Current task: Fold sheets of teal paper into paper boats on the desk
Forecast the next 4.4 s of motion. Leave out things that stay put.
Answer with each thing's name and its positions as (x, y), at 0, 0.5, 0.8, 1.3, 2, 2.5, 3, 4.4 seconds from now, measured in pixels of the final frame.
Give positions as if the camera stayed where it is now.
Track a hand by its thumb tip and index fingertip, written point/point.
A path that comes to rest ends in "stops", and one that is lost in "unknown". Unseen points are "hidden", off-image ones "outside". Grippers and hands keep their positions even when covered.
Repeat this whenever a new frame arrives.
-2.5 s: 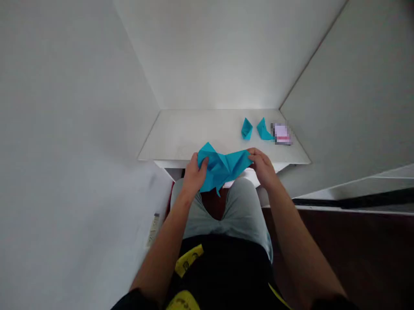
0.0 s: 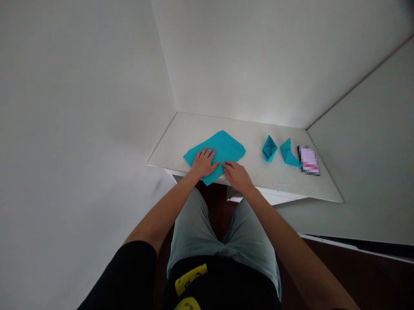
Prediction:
teal paper sheet / boat: (217, 153) (215, 155) (215, 156) (216, 154) (211, 157) (201, 149) (187, 144) (188, 145)
teal paper sheet / boat: (269, 149) (269, 149) (269, 149) (269, 149) (269, 149) (269, 149) (269, 149) (245, 166)
left hand: (219, 162)/(215, 151) (218, 165)/(214, 151) (219, 165)/(215, 150) (219, 165)/(215, 150) (198, 161)/(193, 147) (203, 160)/(198, 150) (194, 153)/(184, 146) (231, 164)/(226, 150)
right hand: (224, 168)/(221, 165) (211, 148)/(212, 142) (214, 143)/(217, 136) (218, 154)/(216, 146) (222, 154)/(222, 142) (225, 150)/(224, 140) (248, 157)/(250, 150) (257, 165)/(253, 165)

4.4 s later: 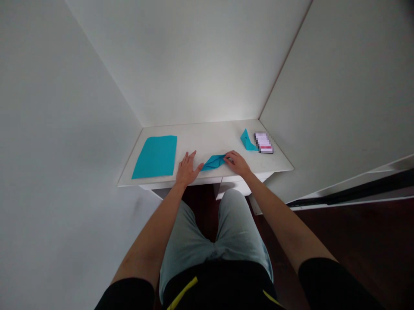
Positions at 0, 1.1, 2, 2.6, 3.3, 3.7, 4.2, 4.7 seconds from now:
teal paper sheet / boat: (213, 162) (222, 166) (226, 160) (223, 160) (222, 156) stops
left hand: (201, 163)/(195, 152) (218, 162)/(218, 159) (219, 163)/(217, 162) (222, 170)/(219, 153) (218, 163)/(216, 151) (217, 162)/(215, 150) (211, 154)/(213, 151) (209, 153)/(211, 155)
right hand: (224, 158)/(222, 159) (223, 157)/(225, 160) (237, 147)/(237, 156) (225, 156)/(227, 161) (222, 155)/(224, 161) (223, 156)/(224, 162) (227, 152)/(230, 159) (227, 151)/(229, 153)

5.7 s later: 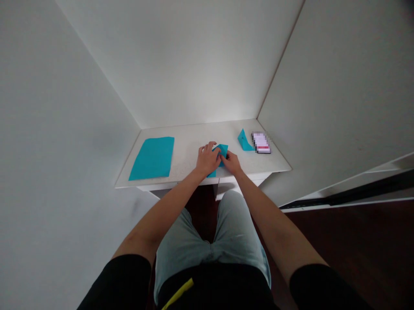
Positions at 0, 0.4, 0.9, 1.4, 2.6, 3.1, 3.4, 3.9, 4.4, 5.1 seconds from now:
teal paper sheet / boat: (220, 157) (215, 160) (214, 160) (209, 160) (211, 160) (224, 161) (224, 155) (211, 154) (200, 158) (202, 160)
left hand: (218, 155)/(220, 152) (216, 151)/(212, 147) (210, 141)/(209, 145) (193, 147)/(194, 150) (210, 146)/(211, 148) (221, 147)/(217, 145) (217, 141)/(214, 139) (199, 144)/(196, 141) (180, 146)/(175, 141) (208, 168)/(204, 157)

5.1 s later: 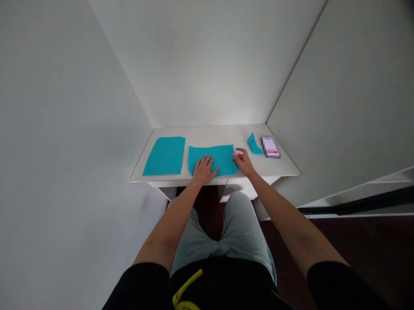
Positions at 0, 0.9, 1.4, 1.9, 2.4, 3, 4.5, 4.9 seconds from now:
left hand: (217, 168)/(213, 158) (216, 172)/(211, 158) (192, 168)/(189, 163) (209, 165)/(210, 157) (204, 163)/(199, 153) (216, 161)/(211, 150) (208, 162)/(198, 150) (208, 162)/(198, 150)
right hand: (232, 155)/(235, 151) (215, 167)/(214, 158) (213, 167)/(215, 157) (214, 167)/(214, 157) (212, 162)/(216, 153) (222, 155)/(229, 147) (223, 156)/(227, 147) (221, 156)/(225, 144)

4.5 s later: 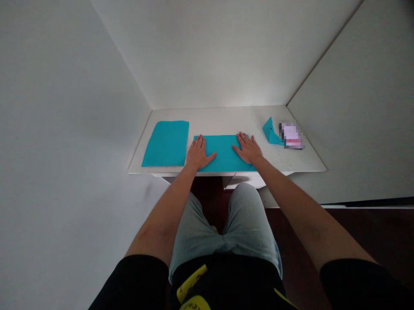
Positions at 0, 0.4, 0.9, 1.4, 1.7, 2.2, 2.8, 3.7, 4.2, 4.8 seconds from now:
teal paper sheet / boat: (223, 153) (222, 154) (223, 154) (223, 154) (220, 154) (222, 153) (222, 154) (184, 143) (171, 147) (169, 148)
left hand: (215, 152)/(204, 138) (215, 152)/(204, 137) (214, 151)/(204, 137) (214, 151)/(204, 138) (214, 151)/(204, 138) (214, 151)/(204, 138) (230, 167)/(225, 153) (164, 132)/(165, 132) (156, 136)/(151, 130) (219, 158)/(215, 147)
right hand: (233, 146)/(237, 134) (231, 146)/(235, 131) (219, 140)/(226, 131) (235, 136)/(240, 124) (224, 136)/(229, 125) (233, 147)/(237, 136) (239, 148)/(240, 139) (251, 145)/(248, 141) (246, 149)/(245, 144) (262, 142)/(272, 135)

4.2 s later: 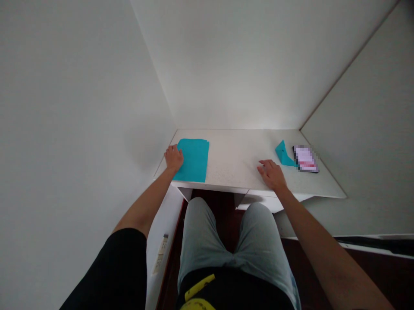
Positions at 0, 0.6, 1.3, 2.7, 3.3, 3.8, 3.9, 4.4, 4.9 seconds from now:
teal paper sheet / boat: (283, 155) (283, 155) (252, 158) (244, 171) (244, 170) (246, 168) (247, 168) (249, 167) (248, 164)
left hand: (180, 150)/(177, 145) (233, 174)/(229, 164) (231, 169)/(226, 159) (234, 177)/(234, 173) (234, 177)/(235, 169) (231, 172)/(232, 164) (231, 172)/(232, 164) (231, 173)/(233, 167) (233, 175)/(235, 165)
right hand: (259, 167)/(258, 163) (274, 163)/(284, 156) (257, 171)/(253, 169) (254, 165)/(259, 167) (257, 164)/(257, 166) (264, 165)/(264, 170) (265, 165)/(264, 170) (266, 166)/(264, 172) (262, 165)/(260, 171)

